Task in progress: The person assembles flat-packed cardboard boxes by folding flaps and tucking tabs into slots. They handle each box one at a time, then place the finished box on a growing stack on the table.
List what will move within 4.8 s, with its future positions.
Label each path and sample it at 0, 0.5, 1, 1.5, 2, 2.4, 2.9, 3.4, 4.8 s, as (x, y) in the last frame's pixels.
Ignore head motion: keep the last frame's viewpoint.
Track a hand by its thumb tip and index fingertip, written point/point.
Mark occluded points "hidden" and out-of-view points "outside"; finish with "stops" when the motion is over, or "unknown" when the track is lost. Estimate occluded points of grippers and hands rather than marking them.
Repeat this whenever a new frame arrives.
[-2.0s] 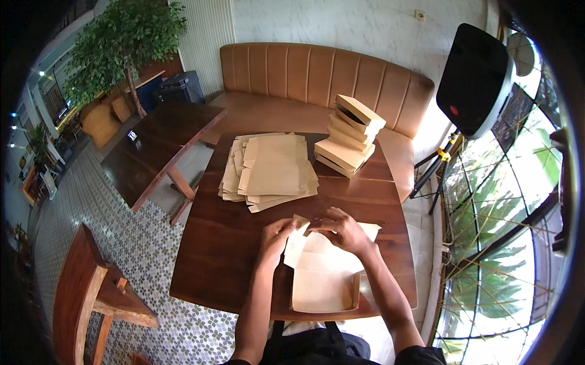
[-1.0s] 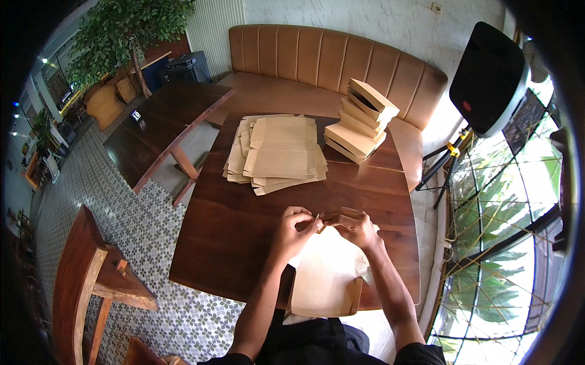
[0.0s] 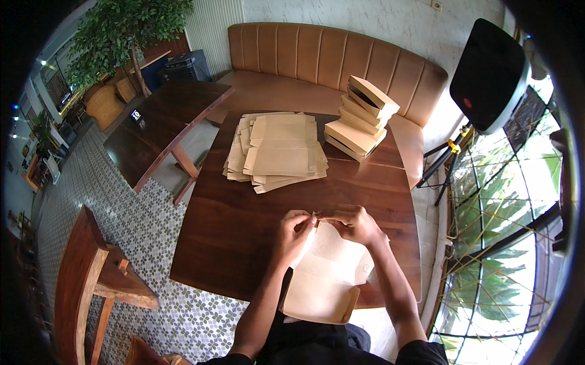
partly folded brown cardboard box: (326, 270) (330, 264) (330, 262) (325, 258) (331, 259) (315, 256) (301, 246) (300, 248) (290, 230)
left hand: (316, 220)/(313, 220) (315, 221)/(312, 218) (309, 220)/(308, 213) (291, 230)/(287, 223) (295, 243)/(292, 235) (290, 221)/(289, 215) (321, 215)/(322, 209) (318, 212)/(319, 210) (328, 226)/(326, 221)
right hand: (328, 222)/(320, 217) (322, 218)/(318, 211) (324, 213)/(316, 208) (327, 209)/(319, 204) (306, 232)/(301, 227) (323, 216)/(324, 210) (338, 222)/(334, 213) (338, 219)/(338, 218) (340, 221)/(341, 222)

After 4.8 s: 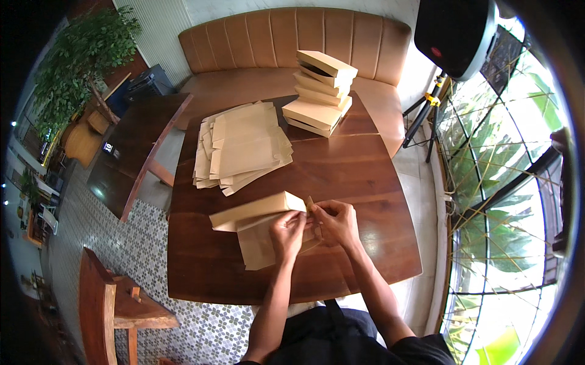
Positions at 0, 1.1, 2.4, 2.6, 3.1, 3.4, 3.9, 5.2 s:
partly folded brown cardboard box: (265, 226) (255, 220) (255, 224) (255, 225) (253, 222) (252, 216) (252, 214) (279, 193)
left hand: (304, 213)/(302, 208) (294, 209)/(297, 208) (294, 205)/(297, 203) (293, 205)/(294, 205) (292, 206)/(297, 208) (291, 203)/(297, 204) (292, 204)/(297, 204) (283, 235)/(283, 227)
right hand: (315, 206)/(317, 206) (308, 204)/(308, 208) (305, 203)/(308, 204) (306, 201)/(307, 205) (305, 205)/(306, 208) (305, 207)/(307, 208) (305, 206)/(307, 206) (302, 221)/(301, 219)

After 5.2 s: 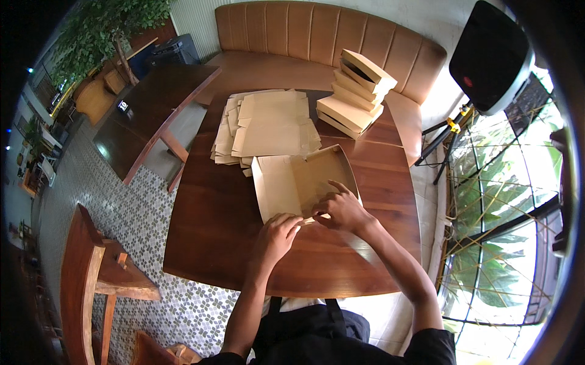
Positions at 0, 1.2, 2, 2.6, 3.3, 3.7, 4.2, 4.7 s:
partly folded brown cardboard box: (302, 184) (291, 190) (297, 177) (296, 177) (296, 175) (295, 174) (290, 172) (282, 179)
left hand: (298, 226)/(300, 219) (296, 233)/(292, 229) (299, 213)/(292, 210) (296, 217)/(289, 209) (295, 215)/(286, 211) (294, 215)/(286, 211) (291, 215)/(283, 206) (284, 230)/(281, 223)
right hand: (319, 217)/(318, 214) (311, 219)/(310, 214) (302, 209)/(305, 205) (307, 209)/(302, 209) (307, 220)/(302, 207) (305, 221)/(297, 206) (301, 219)/(289, 209) (303, 219)/(295, 212)

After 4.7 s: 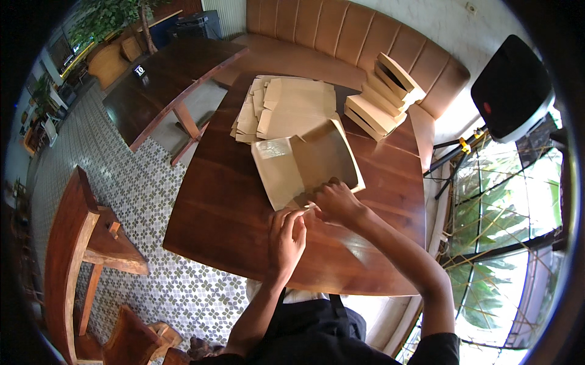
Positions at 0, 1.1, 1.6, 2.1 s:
partly folded brown cardboard box: (305, 167) (288, 176) (276, 189) (269, 201)
left hand: (301, 219)/(301, 212) (334, 185)/(315, 191) (312, 200)/(309, 201) (308, 212)/(307, 212)
right hand: (319, 211)/(312, 203) (322, 208)/(320, 217) (324, 210)/(325, 214) (316, 215)/(315, 219)

